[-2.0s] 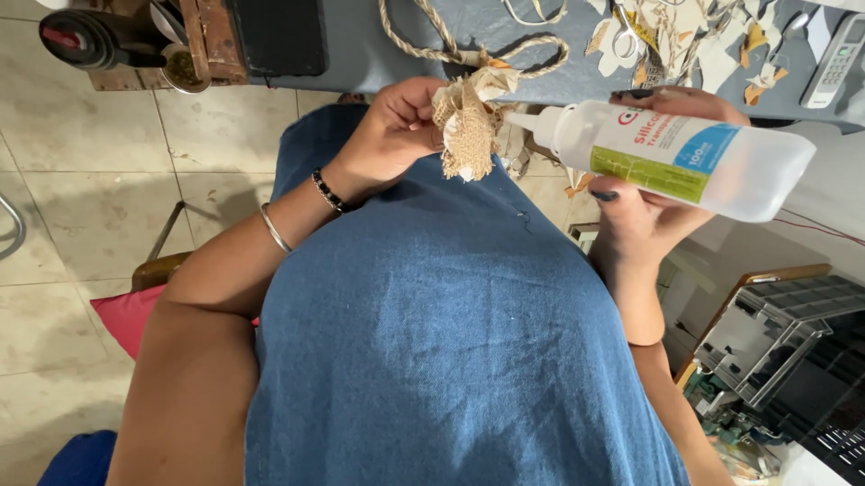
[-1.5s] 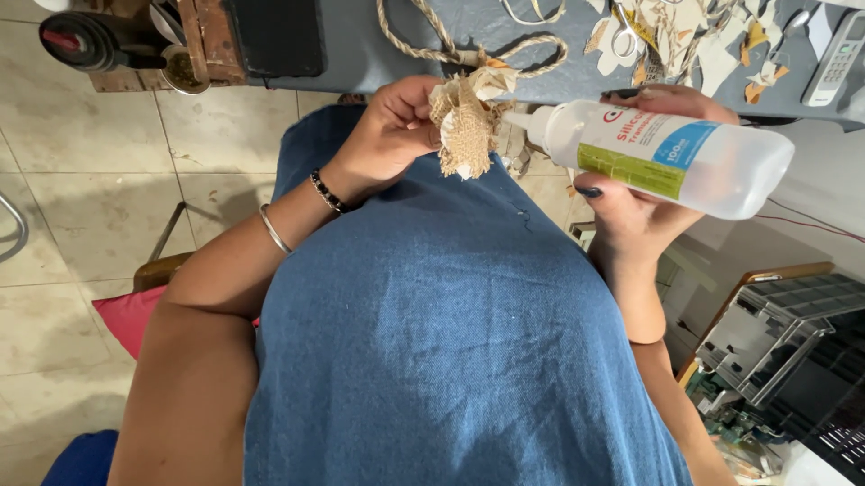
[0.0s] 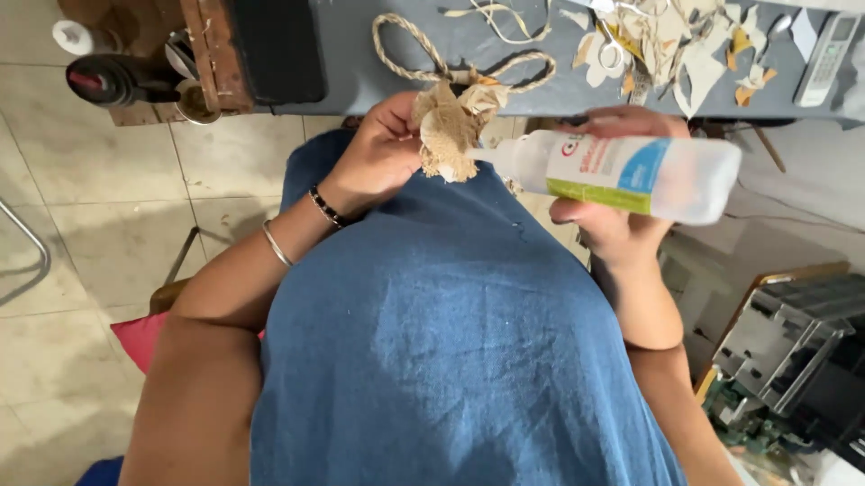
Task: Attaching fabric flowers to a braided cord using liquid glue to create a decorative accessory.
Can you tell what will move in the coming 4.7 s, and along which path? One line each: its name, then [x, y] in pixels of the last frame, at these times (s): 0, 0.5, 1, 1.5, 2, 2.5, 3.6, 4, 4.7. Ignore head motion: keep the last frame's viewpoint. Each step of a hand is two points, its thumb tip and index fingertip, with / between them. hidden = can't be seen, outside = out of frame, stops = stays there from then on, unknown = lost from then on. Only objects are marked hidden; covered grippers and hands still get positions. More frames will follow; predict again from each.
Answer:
clear silicone glue bottle: [624, 171] [614, 191] [631, 186] [626, 195] [643, 183] [656, 170] hidden [574, 22] [574, 22]
burlap and cream fabric flower: [446, 134] [451, 141] [455, 145] [457, 151] [456, 150] [434, 116] [447, 98] [458, 99] [479, 91]
left hand: [452, 149]/[459, 131] [457, 157]/[467, 140] [454, 158]/[469, 140] [453, 161]/[467, 139] [458, 161]/[465, 146] [426, 130]/[440, 107] [420, 68]/[449, 73] [433, 72]/[453, 75] [464, 70]/[468, 81]
right hand: [564, 208]/[631, 124] [557, 214]/[597, 157] [568, 205]/[612, 154] [560, 212]/[601, 164] [586, 199]/[621, 150] [606, 185]/[647, 132] [564, 30]/[585, 18] [502, 84]/[497, 73] [494, 87]/[493, 78]

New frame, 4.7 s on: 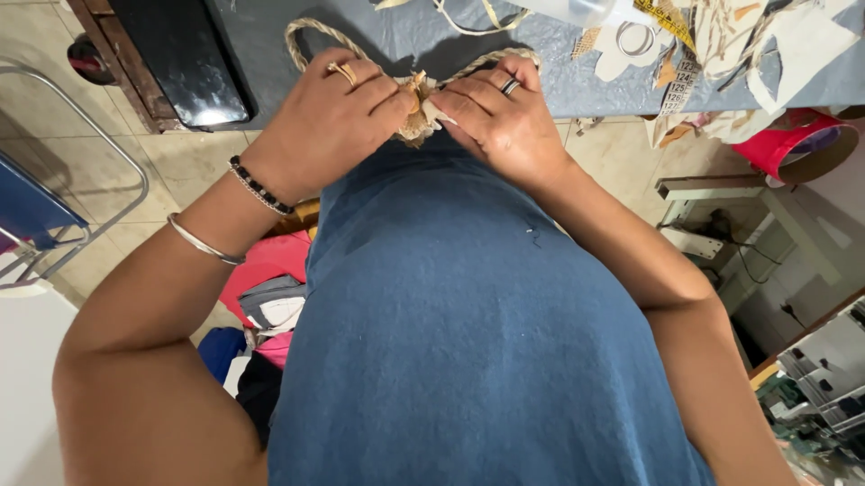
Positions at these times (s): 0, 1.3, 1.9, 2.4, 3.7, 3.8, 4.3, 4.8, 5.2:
looped braided cord with flower: [432, 92] [426, 86] [430, 75] [430, 78] [436, 75] [437, 73] [429, 80] [428, 76] [436, 78]
left hand: [392, 91]/[398, 105] [389, 90]/[397, 91] [397, 104]/[380, 102] [394, 82]/[390, 99] [405, 82]/[396, 91] [404, 82]/[396, 93] [409, 85]/[400, 99] [411, 81]/[391, 91] [384, 104]/[388, 89]
right hand: [437, 106]/[432, 97] [446, 94]/[424, 86] [436, 105]/[423, 70] [434, 105]/[418, 81] [438, 106]/[427, 79] [446, 101]/[430, 69] [415, 91]/[404, 87] [414, 94]/[408, 91] [433, 120]/[432, 62]

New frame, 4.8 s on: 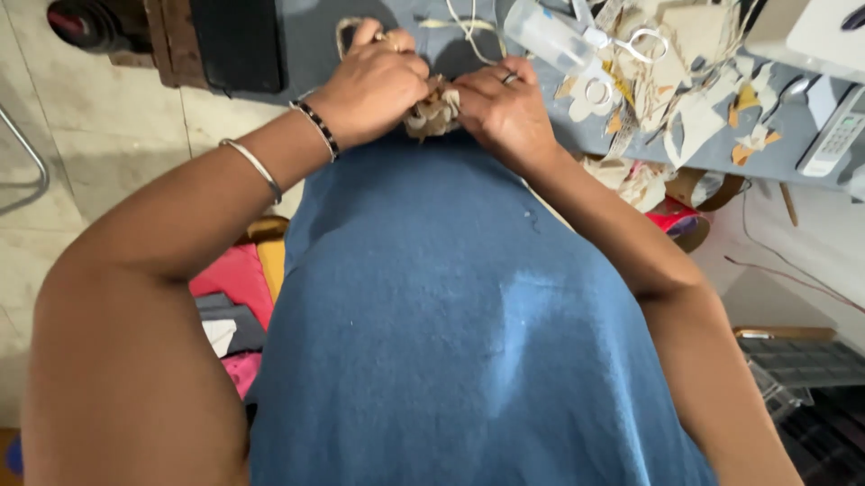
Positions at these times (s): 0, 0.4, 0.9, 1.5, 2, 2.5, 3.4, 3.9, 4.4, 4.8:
looped braided cord with flower: [445, 92] [449, 96] [446, 97] [452, 90] [447, 88] [443, 93] [455, 106] [454, 94] [449, 109] [456, 107]
left hand: [436, 90]/[414, 97] [408, 105]/[416, 92] [419, 92]/[407, 97] [426, 111]/[426, 93] [409, 90]/[431, 50] unknown
right hand: [448, 93]/[442, 90] [448, 126]/[460, 75] [450, 102]/[440, 94] [448, 107]/[453, 105] [455, 109]/[460, 97] [449, 116]/[456, 88] [489, 132]/[507, 88] [495, 95]/[495, 91] [514, 95]/[514, 87] [536, 87]/[534, 85]

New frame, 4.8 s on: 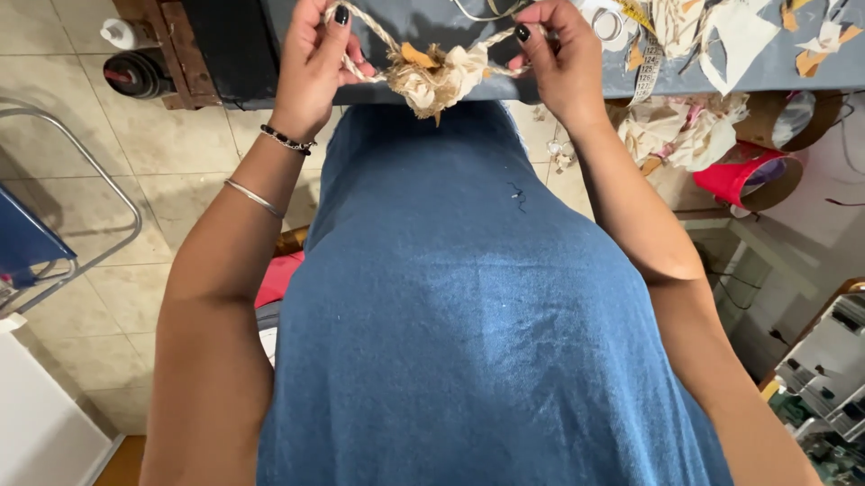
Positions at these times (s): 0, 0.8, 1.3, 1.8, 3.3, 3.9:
burlap and cream fabric flower: [418, 84] [370, 14] [362, 90] [342, 81] [346, 84] [339, 77]
looped braided cord with flower: [443, 65] outside [385, 64] [365, 58] [366, 63] [360, 59]
left hand: [345, 20]/outside outside [296, 5]/[293, 33] unknown
right hand: [525, 25]/[522, 23] outside [457, 27]/[451, 17] [442, 40]/[448, 37] [366, 75]/[360, 54] [369, 86]/[358, 50]

